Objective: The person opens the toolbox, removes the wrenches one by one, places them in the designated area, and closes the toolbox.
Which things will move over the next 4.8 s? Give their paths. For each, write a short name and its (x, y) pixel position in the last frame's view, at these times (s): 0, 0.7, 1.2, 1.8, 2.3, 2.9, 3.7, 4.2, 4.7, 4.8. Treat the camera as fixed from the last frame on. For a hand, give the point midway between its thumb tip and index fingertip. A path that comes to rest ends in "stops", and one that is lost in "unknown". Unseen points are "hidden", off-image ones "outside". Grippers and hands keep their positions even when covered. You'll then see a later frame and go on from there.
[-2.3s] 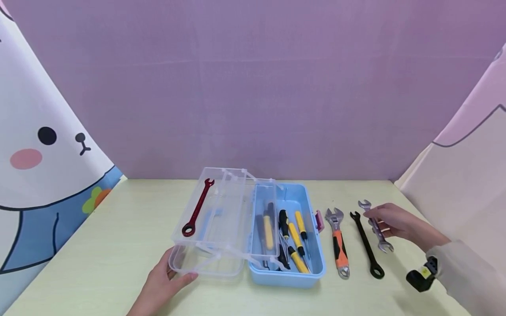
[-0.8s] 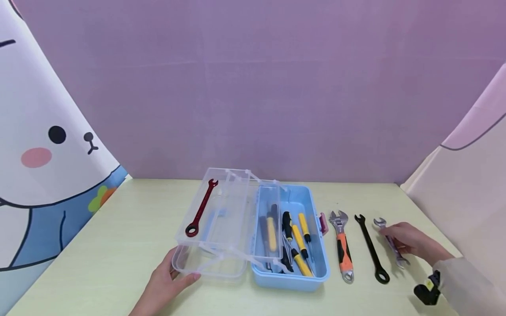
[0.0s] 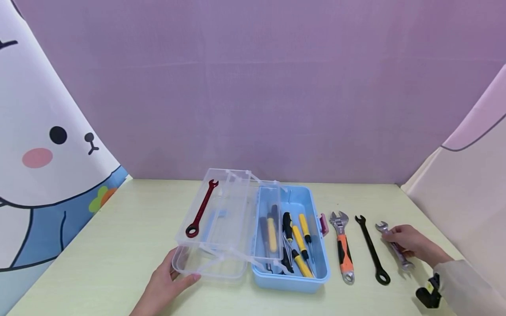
silver open-ended wrench: (395, 246) (391, 250) (393, 250) (390, 251) (389, 252) (389, 262) stops
right hand: (385, 240) (384, 242) (386, 244) (387, 242) (387, 242) (384, 233) (349, 209) (326, 198) (303, 186) (298, 184)

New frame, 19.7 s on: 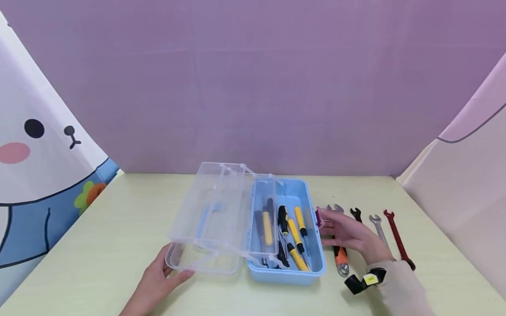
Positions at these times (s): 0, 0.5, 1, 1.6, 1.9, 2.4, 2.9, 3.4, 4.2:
clear toolbox lid with blue handle: (211, 222) (211, 223) (209, 223) (210, 223) (209, 223) (209, 223) (208, 217) (209, 210) (221, 200)
left hand: (184, 256) (183, 257) (183, 258) (182, 258) (182, 257) (182, 256) (179, 249) (183, 235) (214, 219)

